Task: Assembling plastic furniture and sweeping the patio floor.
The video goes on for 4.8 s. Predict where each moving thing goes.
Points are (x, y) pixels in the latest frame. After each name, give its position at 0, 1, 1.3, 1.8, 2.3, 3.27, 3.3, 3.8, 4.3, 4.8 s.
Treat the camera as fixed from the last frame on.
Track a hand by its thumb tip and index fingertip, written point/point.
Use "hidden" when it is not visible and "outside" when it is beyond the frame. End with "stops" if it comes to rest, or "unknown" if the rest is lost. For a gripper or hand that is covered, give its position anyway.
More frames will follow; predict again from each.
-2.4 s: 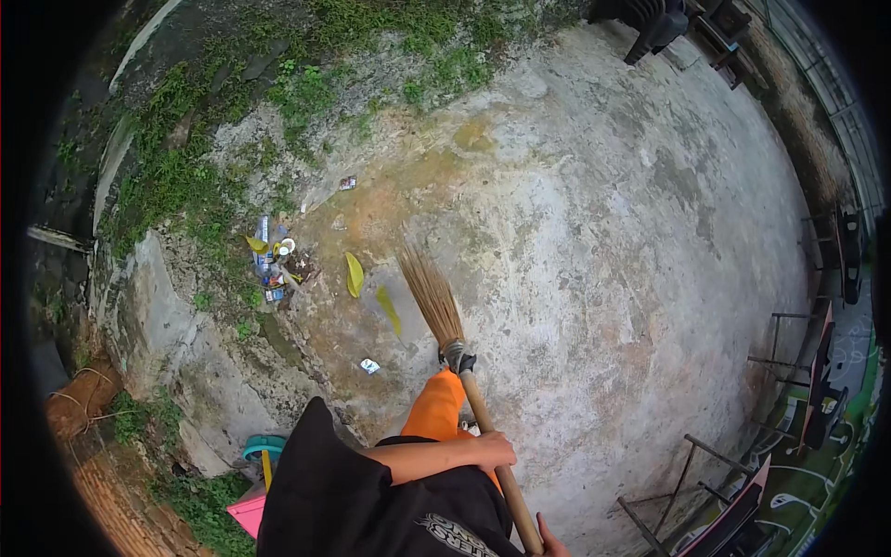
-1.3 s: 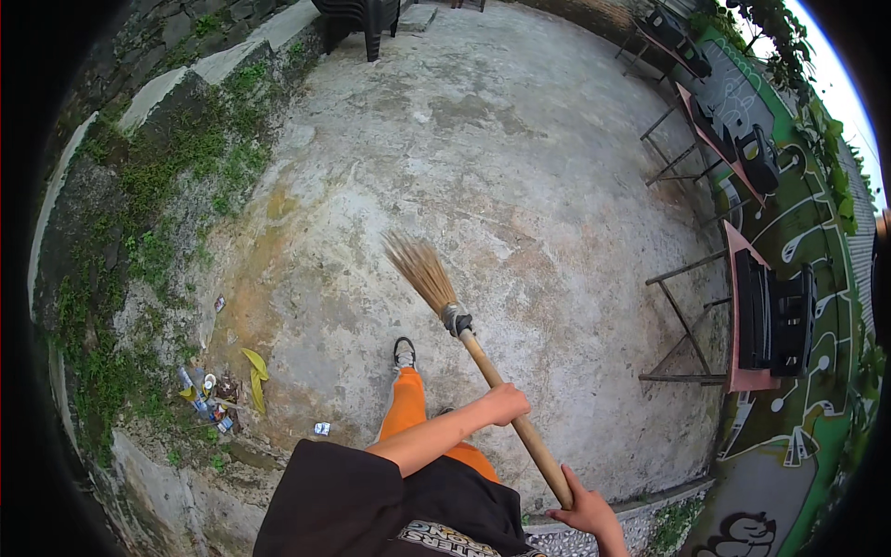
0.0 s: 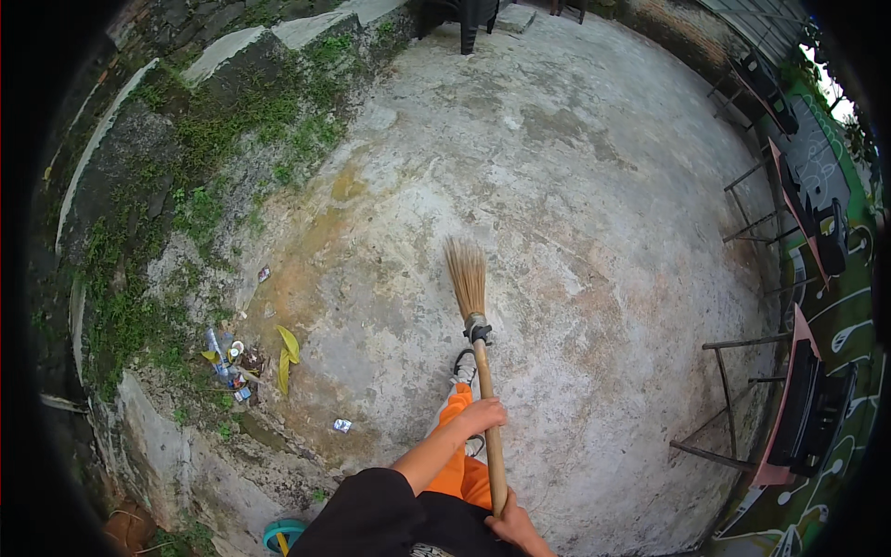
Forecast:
stick broom with wooden handle: (483, 369) (384, 328) (302, 414) (373, 256) (296, 299) (323, 355) (336, 365) (410, 514) (311, 488) (292, 499)
broad yellow-green leaf: (283, 372) (283, 372) (283, 418) (303, 421) stops
small crumpled red and white packet: (263, 274) (263, 274) (263, 274) (263, 274) (254, 275) (250, 345) stops
left hand: (494, 425)/(498, 427) (401, 383)/(401, 385) (341, 445)/(353, 443) (394, 316)/(391, 318) (346, 348)/(351, 346) (367, 414)/(369, 416) (380, 428)/(381, 430) (416, 554)/(416, 556) (348, 540)/(361, 542) (359, 467)/(357, 457)
right hand: (495, 519)/(512, 485) (386, 468)/(403, 439) (420, 499)/(410, 464) (344, 407)/(381, 371) (376, 422)/(379, 374) (375, 520)/(401, 489) (381, 530)/(408, 500) outside outside (201, 451)/(256, 450)

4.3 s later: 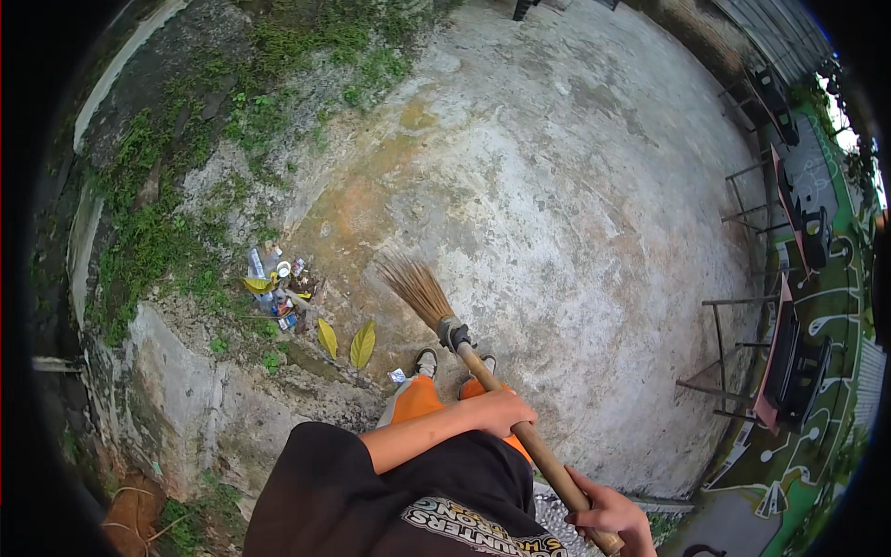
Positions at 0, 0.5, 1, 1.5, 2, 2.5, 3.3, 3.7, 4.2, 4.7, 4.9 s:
stick broom with wooden handle: (480, 373) (492, 349) (545, 379) (463, 320) (400, 303) (418, 320) (319, 260) (344, 228) (313, 253) (282, 243) (288, 224)
broad yellow-green leaf: (362, 344) (362, 344) (362, 344) (362, 344) (362, 344) (362, 344) (282, 312) (206, 284) stops
small white and blue wrapper: (397, 376) (397, 376) (397, 376) (397, 376) (366, 370) (315, 356) (315, 356) (315, 356) (315, 356) (278, 342) (307, 338)
left hand: (509, 430)/(524, 427) (528, 341)/(524, 332) (547, 404)/(539, 402) (463, 337)/(455, 339) (362, 306)/(351, 306) (366, 321)/(357, 323) (275, 256)/(268, 255) (292, 220)/(281, 220) (252, 263)/(243, 264) (223, 250)/(216, 246) (228, 222)/(220, 217)
right hand: (567, 521)/(565, 471) (681, 206)/(636, 239) (510, 403)/(504, 410) (486, 184)/(468, 207) (302, 247)/(295, 273) (239, 238)/(236, 259) (166, 159)/(156, 175) (142, 100)/(128, 113) (90, 160)/(77, 174) (86, 123)/(73, 137) unknown

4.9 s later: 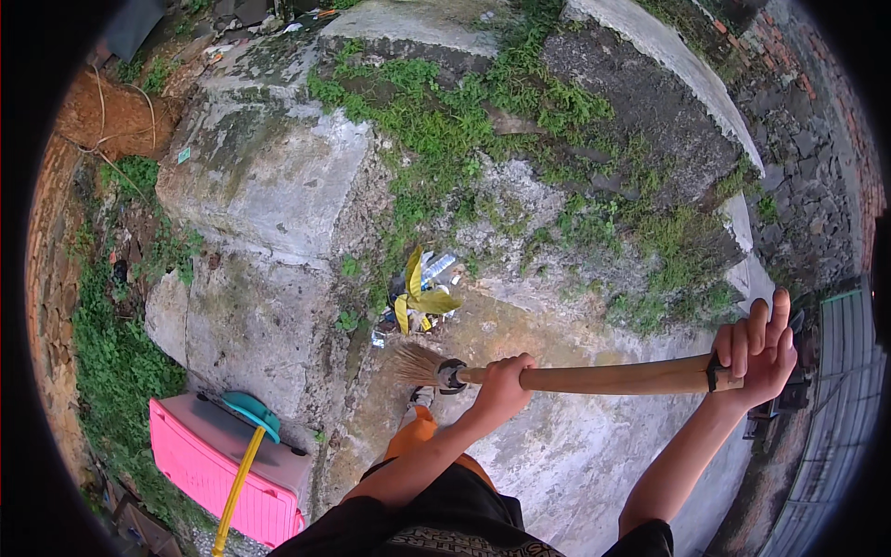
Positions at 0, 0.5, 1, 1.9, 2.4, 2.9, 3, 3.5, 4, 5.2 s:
stick broom with wooden handle: (515, 377) (503, 270) (441, 212) (363, 248) (363, 248) hidden hidden hidden hidden hidden
left hand: (528, 375)/(532, 367) (442, 317)/(429, 282) (331, 419)/(314, 402) (425, 460)/(422, 452) (486, 470)/(483, 463) (652, 487)/(653, 486) (655, 504)/(656, 504) (616, 535)/(613, 535) outside outside
right hand: (794, 333)/(777, 281) (534, 168)/(554, 163) (438, 119)/(479, 94) (513, 545)/(510, 548) (539, 539)/(538, 533) outside outside outside outside outside

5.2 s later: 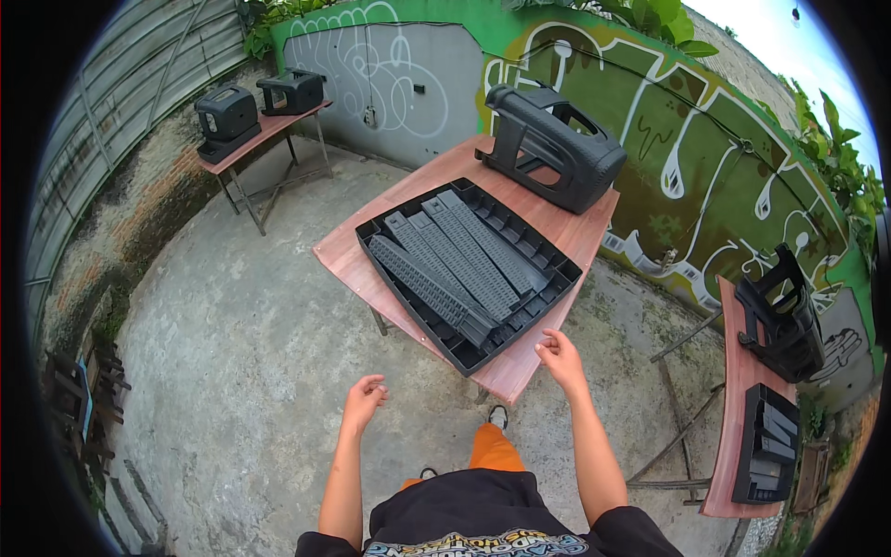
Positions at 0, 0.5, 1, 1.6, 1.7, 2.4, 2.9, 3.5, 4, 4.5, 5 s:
dark woven-pattern plastic table leg: (425, 287) (425, 287) (428, 288) (371, 282) (362, 284) (410, 237) (523, 198) (554, 217) (539, 222) stops
dark woven-pattern plastic table leg: (493, 241) (493, 241) (494, 236) (563, 244) (568, 244) (580, 209) (616, 221) (628, 234) (587, 234) (544, 219) (549, 224)
left hand: (381, 390)/(382, 380) (449, 330)/(429, 327) (453, 323)/(422, 325) (396, 343)/(391, 326) (392, 348)/(386, 330) (472, 312)/(427, 293) (548, 237)/(508, 234) (562, 240)/(548, 240) (475, 298)/(432, 307) (481, 299)/(443, 306) (480, 300)/(437, 309)
right hand: (535, 346)/(542, 330) (495, 286)/(508, 276) (518, 258)/(514, 268) (599, 292)/(565, 289) (602, 294)/(567, 291) (604, 220)/(575, 235) (639, 229)/(614, 244) (652, 241)/(629, 258) (599, 245)/(590, 242) (544, 251)/(539, 237) (498, 279)/(504, 258)

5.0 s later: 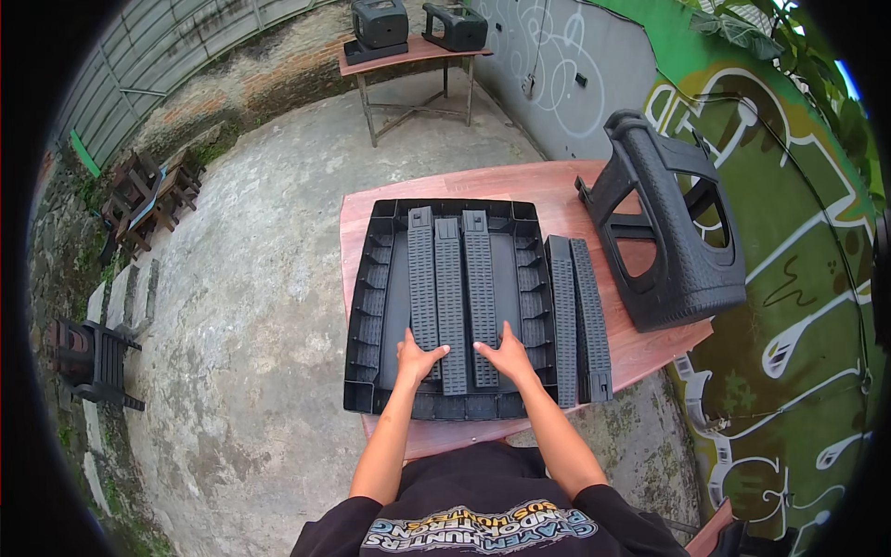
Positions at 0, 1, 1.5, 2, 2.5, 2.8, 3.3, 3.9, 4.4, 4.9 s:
dark woven-pattern plastic table leg: (423, 290) (403, 293) (389, 256) (364, 269) (315, 280) (312, 287) (412, 348) (447, 323) (266, 334) (273, 360)
dark woven-pattern plastic table leg: (482, 297) (506, 296) (600, 279) (592, 302) (590, 307) (583, 309) stops
left hand: (447, 350)/(406, 326) (415, 348)/(408, 338) (410, 333)/(407, 314) (383, 349)/(381, 324) (351, 357)/(352, 338) (351, 378)/(342, 348) (425, 408)/(420, 392) (355, 398)/(330, 360) (343, 396)/(315, 373) (361, 400)/(327, 385)
right hand: (475, 345)/(511, 323) (518, 328)/(513, 332) (590, 349)/(604, 326) (588, 359)/(614, 337) (596, 338)/(624, 318) (533, 325)/(553, 299) (470, 384)/(455, 321) (484, 336)/(425, 310) (170, 312)/(148, 261) (199, 362)/(196, 296)

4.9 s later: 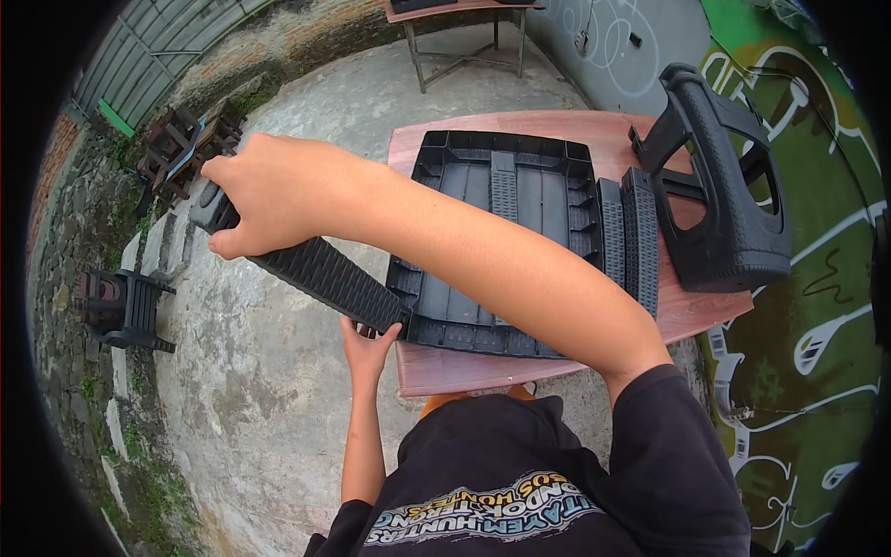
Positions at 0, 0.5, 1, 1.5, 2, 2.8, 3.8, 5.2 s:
dark woven-pattern plastic table leg: (309, 267) (306, 275) (297, 281) (297, 294) (302, 290) (301, 318) (312, 296) (246, 287)
left hand: (397, 325)/(364, 308) (400, 328)/(362, 307) (399, 326)/(360, 310) (399, 327)/(362, 311) (395, 331)/(358, 312) (404, 346)/(380, 331) (410, 338)/(384, 330) (387, 337)/(365, 320)
right hand: (228, 249)/(235, 188) (234, 260)/(229, 202) (220, 278)/(222, 225) (228, 284)/(232, 232) (227, 268)/(237, 224) (215, 294)/(224, 240) (235, 280)/(231, 213) (152, 254)/(134, 217)

